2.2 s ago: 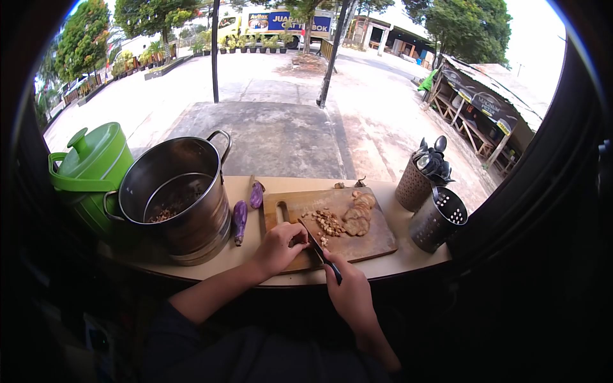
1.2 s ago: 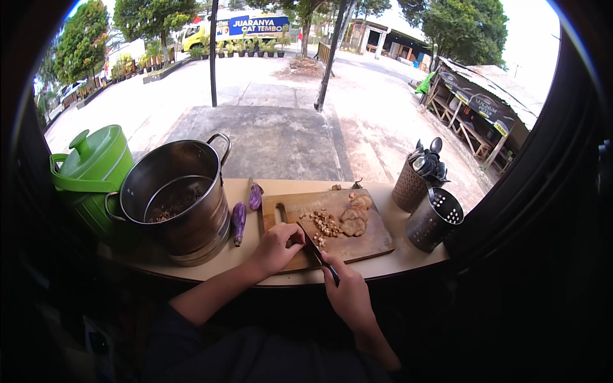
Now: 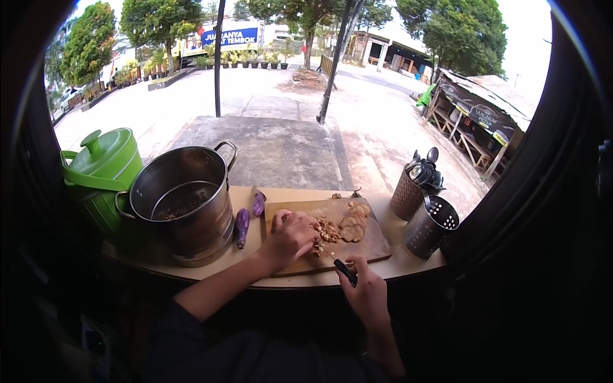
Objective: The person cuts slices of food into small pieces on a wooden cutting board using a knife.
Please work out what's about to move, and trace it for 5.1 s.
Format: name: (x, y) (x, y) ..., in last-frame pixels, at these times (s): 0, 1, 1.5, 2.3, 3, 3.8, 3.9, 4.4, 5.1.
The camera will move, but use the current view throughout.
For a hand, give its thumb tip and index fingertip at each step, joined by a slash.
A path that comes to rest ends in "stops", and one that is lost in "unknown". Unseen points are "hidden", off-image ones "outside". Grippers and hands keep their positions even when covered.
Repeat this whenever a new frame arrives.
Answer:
black-handled kitchen knife: (333, 259) (371, 233) (375, 233) (339, 258) (321, 263) (315, 249) (319, 251) (315, 254) (312, 246)
bunch of brown food strips: hidden (320, 224) (321, 221) (300, 232) (297, 241) stops
left hand: (312, 247)/(316, 239) (317, 228)/(320, 222) (322, 227)/(322, 217) (305, 237)/(306, 228) (301, 247)/(300, 239) stops
right hand: (339, 274)/(349, 261) (375, 249)/(383, 245) (378, 248)/(385, 244) (350, 270)/(354, 257) (329, 284)/(330, 268) (322, 265)/(322, 250) (326, 267)/(329, 255) (322, 272)/(324, 258) (318, 264)/(317, 248)

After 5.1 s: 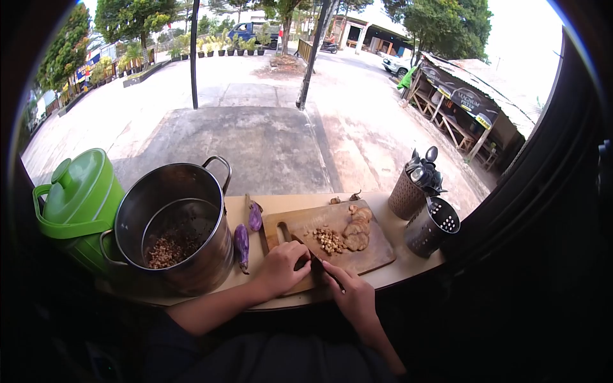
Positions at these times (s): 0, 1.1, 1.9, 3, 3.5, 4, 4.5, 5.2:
right hand: (328, 280)/(326, 264) (328, 283)/(327, 266) (325, 278)/(326, 263) (320, 277)/(318, 259) (320, 278)/(321, 263) (319, 276)/(320, 261) (317, 281)/(317, 265) (334, 281)/(344, 259)

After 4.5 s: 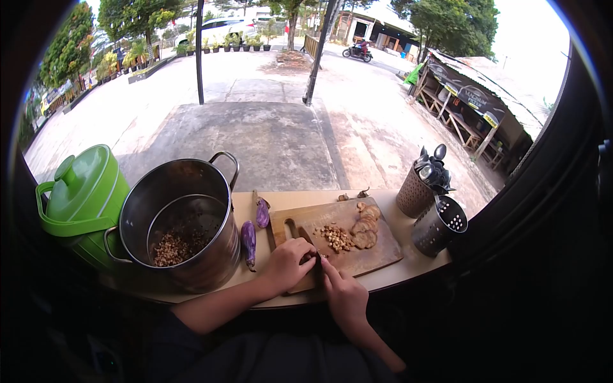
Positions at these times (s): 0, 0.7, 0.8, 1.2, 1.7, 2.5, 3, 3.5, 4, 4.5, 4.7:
black-handled kitchen knife: (319, 256) (340, 261) (338, 264) (329, 264) (333, 260) (327, 266) (326, 265) (327, 269) (327, 268) (347, 263) (352, 261)
bunch of brown food strips: (309, 258) (312, 256) (311, 256) (309, 257) (309, 257) (308, 257) (306, 254) (306, 254) (306, 254) (327, 252) hidden
left hand: (315, 260)/(311, 254) (315, 259)/(311, 254) (315, 259)/(312, 255) (316, 259)/(313, 254) (315, 259)/(311, 253) (315, 259)/(311, 254) (312, 259)/(309, 251) (311, 258)/(309, 251) (312, 258)/(309, 252) (324, 256)/(329, 246) (339, 263)/(351, 254)
right hand: (324, 279)/(325, 263) (341, 279)/(352, 257) (340, 282)/(348, 264) (333, 283)/(336, 266) (336, 278)/(339, 262) (330, 282)/(333, 267) (329, 284)/(333, 269) (332, 286)/(335, 271) (330, 284)/(333, 268) (351, 276)/(357, 269) (353, 270)/(362, 263)

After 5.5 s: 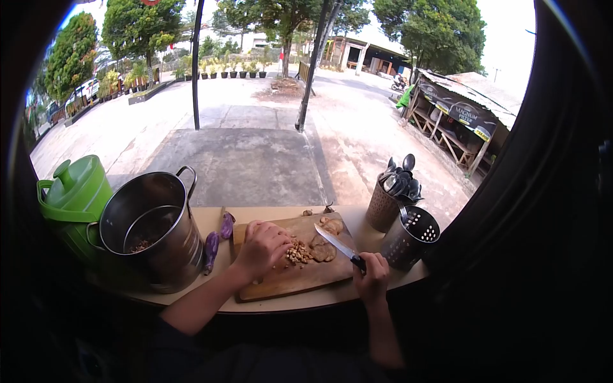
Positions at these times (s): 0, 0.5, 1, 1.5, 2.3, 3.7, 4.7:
black-handled kitchen knife: (343, 248) (362, 252) (355, 252) (361, 248) (287, 271) (295, 277) (285, 275)
round brown food slice: hidden hidden (319, 243) (293, 246) (251, 264) (275, 271) (273, 278)
left hand: (289, 247)/(288, 241) (306, 251)/(308, 242) (326, 259)/(318, 245) (292, 248)/(295, 238) (244, 263)/(244, 254) (271, 275)/(273, 264) (273, 278)/(271, 269)
right hand: (354, 262)/(359, 257) (360, 255)/(367, 259) (356, 259)/(363, 260) (358, 258)/(366, 258) (299, 286)/(296, 270) (303, 296)/(296, 274) (296, 295)/(288, 275)

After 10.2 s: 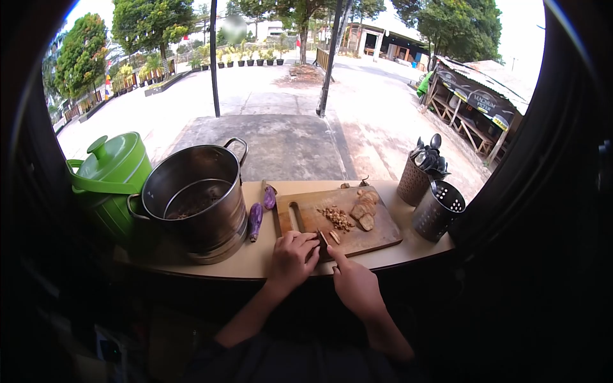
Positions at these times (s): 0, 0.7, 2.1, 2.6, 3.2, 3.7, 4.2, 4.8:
right hand: (334, 271)/(332, 250) (333, 266)/(334, 252) (329, 261)/(327, 248) (332, 263)/(330, 247) (331, 253)/(332, 237) (327, 262)/(335, 251) (327, 264)/(339, 267) (332, 264)/(343, 267)

